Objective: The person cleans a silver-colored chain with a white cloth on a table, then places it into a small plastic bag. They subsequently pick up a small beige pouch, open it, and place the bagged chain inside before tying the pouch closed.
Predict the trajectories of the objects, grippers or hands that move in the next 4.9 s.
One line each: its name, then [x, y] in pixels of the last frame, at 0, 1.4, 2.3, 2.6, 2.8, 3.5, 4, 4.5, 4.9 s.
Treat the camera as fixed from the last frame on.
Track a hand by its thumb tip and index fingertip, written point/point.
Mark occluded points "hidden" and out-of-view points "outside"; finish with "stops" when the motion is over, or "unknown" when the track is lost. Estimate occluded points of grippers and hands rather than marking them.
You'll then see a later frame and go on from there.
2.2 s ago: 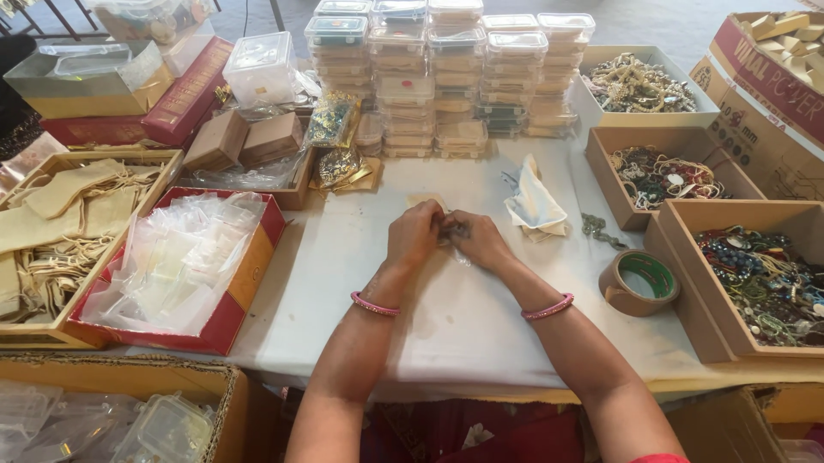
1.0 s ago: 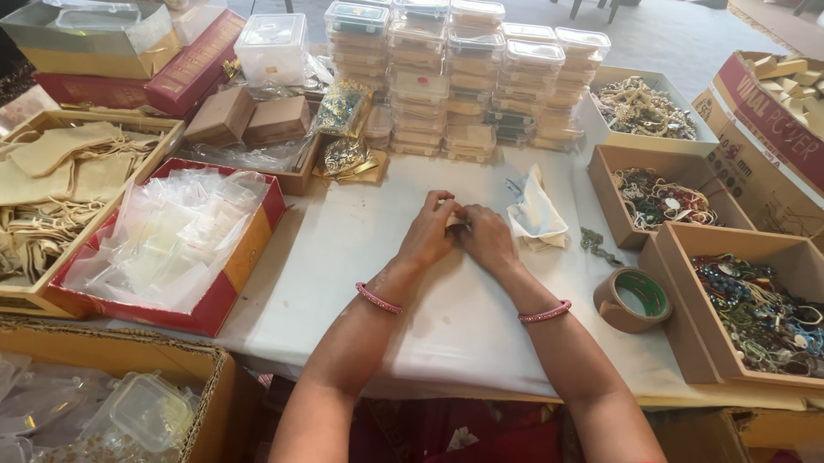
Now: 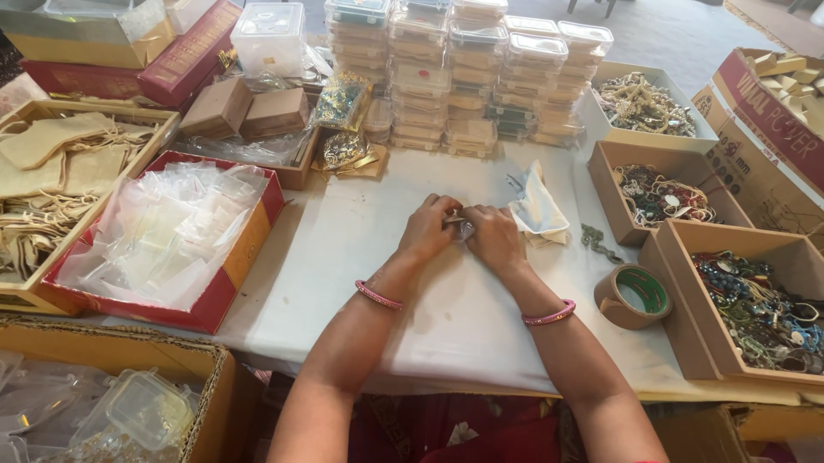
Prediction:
left hand: [454, 226]/[458, 207] [455, 219]/[450, 217] [447, 220]/[443, 212] [443, 216]/[441, 207] [440, 207]/[437, 203] [448, 214]/[441, 212] [453, 227]/[456, 203] [449, 207]/[451, 198] [460, 216]/[460, 209]
right hand: [471, 227]/[463, 215] [470, 225]/[467, 210] [455, 231]/[455, 203] [460, 233]/[453, 224] [459, 225]/[454, 215] [443, 242]/[453, 217] [462, 221]/[466, 215] [466, 230]/[468, 201] [462, 236]/[458, 217]

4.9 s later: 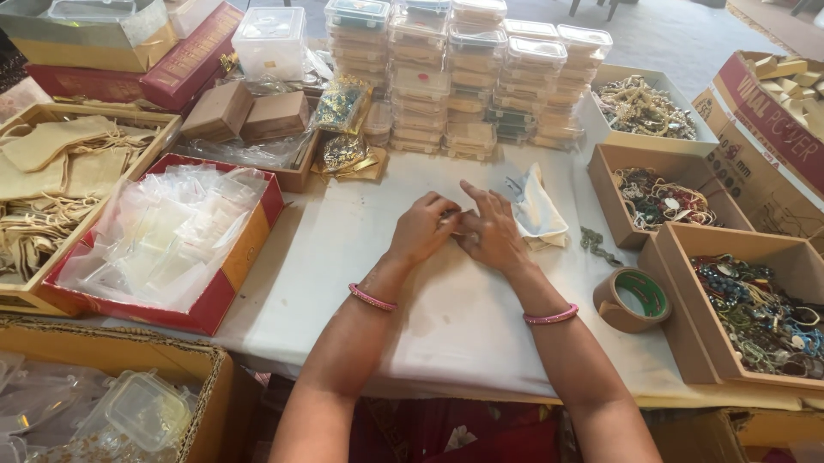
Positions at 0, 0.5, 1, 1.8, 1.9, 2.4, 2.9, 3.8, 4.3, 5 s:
small beige drawstring pouch: [455, 223] [461, 213] [460, 216] [443, 221] [441, 221] [433, 224] [443, 221] [434, 232] [456, 228] [450, 232]
white cloth: [539, 210] [539, 210] [537, 204] [432, 189] [435, 184] [443, 177] [444, 170] [442, 181] [494, 165] [462, 200]
left hand: [457, 217]/[457, 210] [457, 219]/[454, 218] [465, 224]/[457, 214] [421, 202]/[409, 188] [421, 201]/[410, 186] [413, 208]/[417, 199] [435, 212]/[416, 200] [430, 210]/[427, 210] [444, 222]/[451, 220] [443, 227]/[449, 225]
right hand: [459, 237]/[455, 218] [446, 237]/[460, 218] [494, 202]/[498, 193] [431, 240]/[428, 210] [431, 230]/[431, 205] [435, 193]/[444, 199] [444, 192]/[448, 188] [441, 216]/[434, 198] [492, 195]/[491, 180] [478, 220]/[464, 204]

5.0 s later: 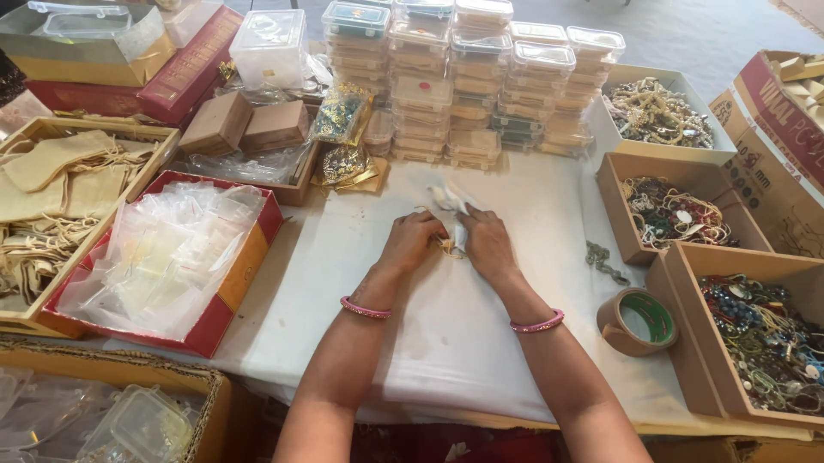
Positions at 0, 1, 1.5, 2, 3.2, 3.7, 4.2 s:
small beige drawstring pouch: [444, 243] [447, 221] [438, 228] [439, 225] [428, 248] [440, 194] [426, 215]
white cloth: [455, 212] [538, 214] [538, 214] [538, 214] [435, 211] [508, 198] [524, 212]
left hand: [437, 238]/[443, 236] [455, 243]/[445, 192] [432, 230]/[434, 218] [442, 239]/[442, 213] [428, 225]/[416, 203] [434, 209]/[433, 201] [465, 260]/[447, 219]
right hand: [473, 230]/[459, 213] [462, 218]/[468, 206] [452, 231]/[452, 228] [448, 238]/[443, 229] [449, 242]/[433, 222] [507, 209]/[516, 184] [483, 207]/[479, 185]

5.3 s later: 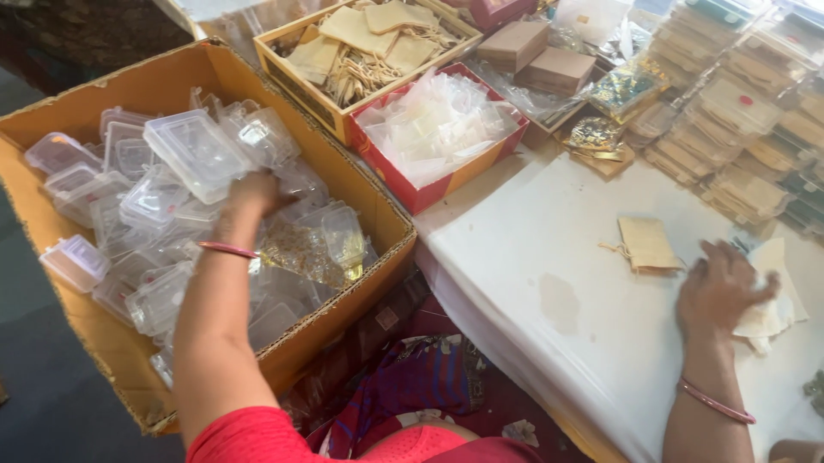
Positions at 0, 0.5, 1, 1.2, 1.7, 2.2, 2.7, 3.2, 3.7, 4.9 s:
white cloth: [770, 296] [770, 296] [770, 296] [754, 288] [700, 222] [706, 244] [709, 239] [705, 243] [686, 240] [672, 238]
clear plastic box: hidden [428, 109] [636, 233] [649, 228] [630, 254] [644, 256] [644, 256] [641, 260] stops
left hand: [296, 202]/[273, 184] [390, 82]/[410, 82] [648, 261]/[646, 258] [660, 227]/[707, 218] [651, 222]/[642, 219] [666, 202]/[682, 228] [657, 194]/[688, 221] [653, 195]/[694, 225] [655, 201]/[691, 232] [661, 207]/[691, 235]
right hand: [702, 270]/[700, 258] [687, 275]/[681, 256] [760, 306]/[781, 288] [738, 305]/[750, 286] [693, 258]/[703, 235] [679, 260]/[700, 232] [673, 261]/[696, 226] [668, 265]/[703, 231] [652, 264]/[679, 224] [643, 263]/[667, 228]

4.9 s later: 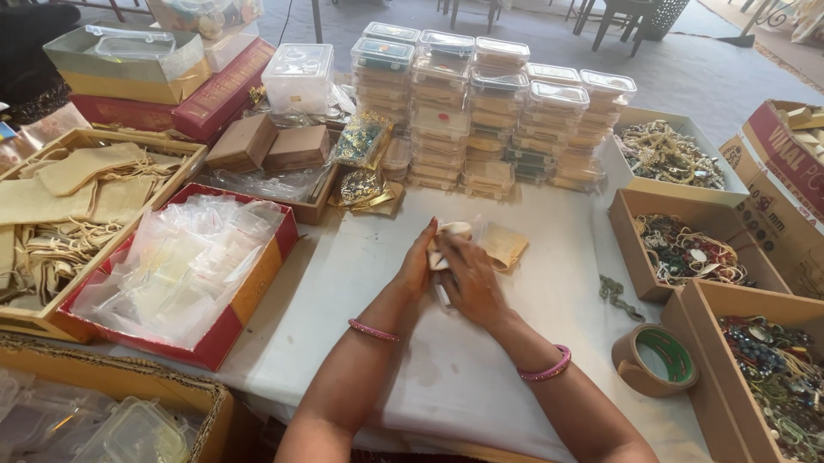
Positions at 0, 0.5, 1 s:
white cloth: [448, 244] [451, 245] [468, 240]
right hand: [446, 271]/[442, 238] [450, 272]/[443, 235] [458, 261]/[472, 223]

